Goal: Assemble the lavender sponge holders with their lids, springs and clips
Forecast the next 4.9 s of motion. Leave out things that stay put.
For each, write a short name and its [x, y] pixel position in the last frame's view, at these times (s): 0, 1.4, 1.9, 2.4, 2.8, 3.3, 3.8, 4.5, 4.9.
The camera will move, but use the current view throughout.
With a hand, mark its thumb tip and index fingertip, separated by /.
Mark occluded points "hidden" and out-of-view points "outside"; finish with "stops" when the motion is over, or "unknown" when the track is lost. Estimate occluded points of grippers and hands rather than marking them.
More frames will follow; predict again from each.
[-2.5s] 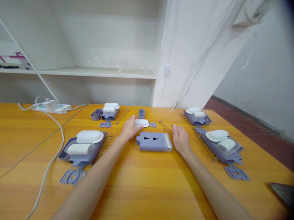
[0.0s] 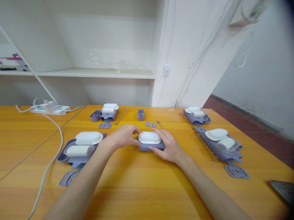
white oval brush lid: [150, 137] [153, 137] [151, 137] [151, 137] [151, 137] [151, 137] [153, 137] [142, 130] [142, 129]
lavender sponge holder body: [153, 146] [154, 146] [152, 145] [152, 145] [152, 145] [152, 145] [156, 146] [146, 136] [146, 136]
long metal spring: [162, 125] [162, 125] [162, 125] [162, 125] [162, 125] [162, 129] [166, 121] [163, 117] [172, 119]
left hand: [140, 144]/[139, 135] [153, 148]/[142, 141] [140, 122]/[133, 129] [131, 123]/[126, 130] [131, 124]/[127, 131] [136, 126]/[132, 132] [155, 153]/[153, 135] [145, 138]/[139, 127] [145, 138]/[139, 126]
right hand: [153, 148]/[153, 130] [155, 145]/[155, 127] [161, 140]/[159, 128] unknown

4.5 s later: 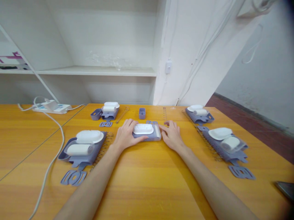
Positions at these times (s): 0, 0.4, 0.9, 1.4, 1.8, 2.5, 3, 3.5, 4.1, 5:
white oval brush lid: [143, 128] [143, 128] [140, 121] stops
lavender sponge holder body: [147, 135] [147, 135] [143, 127] [146, 126] [140, 126] stops
long metal spring: [165, 116] [174, 118] [176, 118] [178, 121] [173, 121] [171, 121] [164, 130] [148, 148] [157, 140] [170, 129]
flat lavender slotted clip: [152, 123] [157, 124] [163, 130] [159, 128] [157, 137] [154, 136] [153, 133] [152, 132] [147, 128] [152, 132]
left hand: [146, 137]/[140, 125] [146, 137]/[139, 125] [142, 128]/[134, 118] [149, 134]/[147, 122] [153, 138]/[157, 133] [152, 139]/[152, 135] [152, 138]/[150, 132] [151, 137]/[150, 130] [145, 130]/[147, 127] [153, 135]/[153, 125]
right hand: [165, 130]/[159, 125] [161, 131]/[160, 127] [165, 133]/[164, 134] [165, 134]/[159, 133] [159, 136]/[156, 136] [158, 134]/[154, 134] [159, 133]/[165, 120] [159, 137]/[154, 125] [157, 136]/[156, 127] [157, 131]/[158, 131]

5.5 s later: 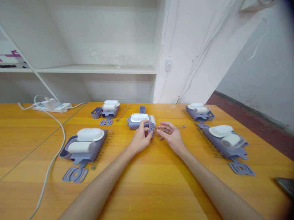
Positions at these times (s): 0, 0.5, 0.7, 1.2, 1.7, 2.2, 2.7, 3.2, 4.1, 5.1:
long metal spring: [172, 127] [171, 131] [171, 130] [171, 132] [170, 133] [170, 132] [170, 134] [167, 137] [167, 133] [166, 133]
right hand: [158, 131]/[160, 125] [156, 133]/[156, 128] [155, 133]/[156, 129] [155, 132]/[156, 129] [155, 133]/[155, 129] [155, 133]/[155, 128] [156, 133]/[156, 129] [156, 134]/[154, 131] stops

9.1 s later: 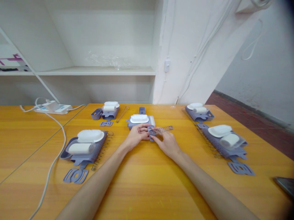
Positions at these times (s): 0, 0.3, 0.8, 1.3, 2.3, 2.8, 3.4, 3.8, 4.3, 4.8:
long metal spring: [163, 130] [161, 129] [156, 123] [151, 125] [153, 132] [155, 130] [163, 122] [157, 128] [159, 121] [160, 121]
right hand: [153, 136]/[152, 130] [153, 136]/[152, 128] [153, 135]/[154, 126] [155, 132]/[154, 134] [154, 134]/[154, 130] [155, 135]/[154, 130] [157, 139]/[151, 128] [153, 136]/[152, 128] [154, 133]/[157, 122] [164, 127]/[170, 117]

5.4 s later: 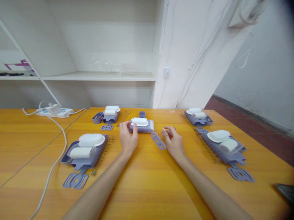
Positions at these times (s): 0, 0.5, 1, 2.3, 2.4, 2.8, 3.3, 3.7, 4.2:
white oval brush lid: [140, 122] [152, 122] [152, 122] [157, 119] stops
lavender sponge holder body: [142, 128] [153, 128] [153, 129] [158, 125] stops
long metal spring: [164, 134] [161, 139] [153, 145] [154, 140] [155, 140] [155, 140] [174, 129] [173, 130] [167, 126]
flat lavender slotted clip: [158, 141] [155, 152] [148, 156] [148, 146] [148, 146] [149, 145] [185, 124] [184, 125] [174, 112]
small lavender end cap: [142, 114] [142, 114] [142, 114] [136, 123] [137, 124] [140, 130] [147, 137] [153, 141] [153, 140]
left hand: [137, 125]/[134, 124] [146, 134]/[146, 124] [136, 129]/[136, 120] [137, 125]/[136, 125] [136, 125]/[137, 125] [142, 132]/[140, 130] [149, 143]/[147, 132] [155, 147]/[154, 136] [154, 146]/[154, 135]
right hand: [164, 131]/[163, 129] [160, 135]/[158, 128] [155, 141]/[151, 134] [159, 136]/[156, 131] [159, 135]/[156, 130] [160, 134]/[157, 129] [166, 130]/[164, 134] [165, 129]/[165, 124] [163, 130]/[163, 128]

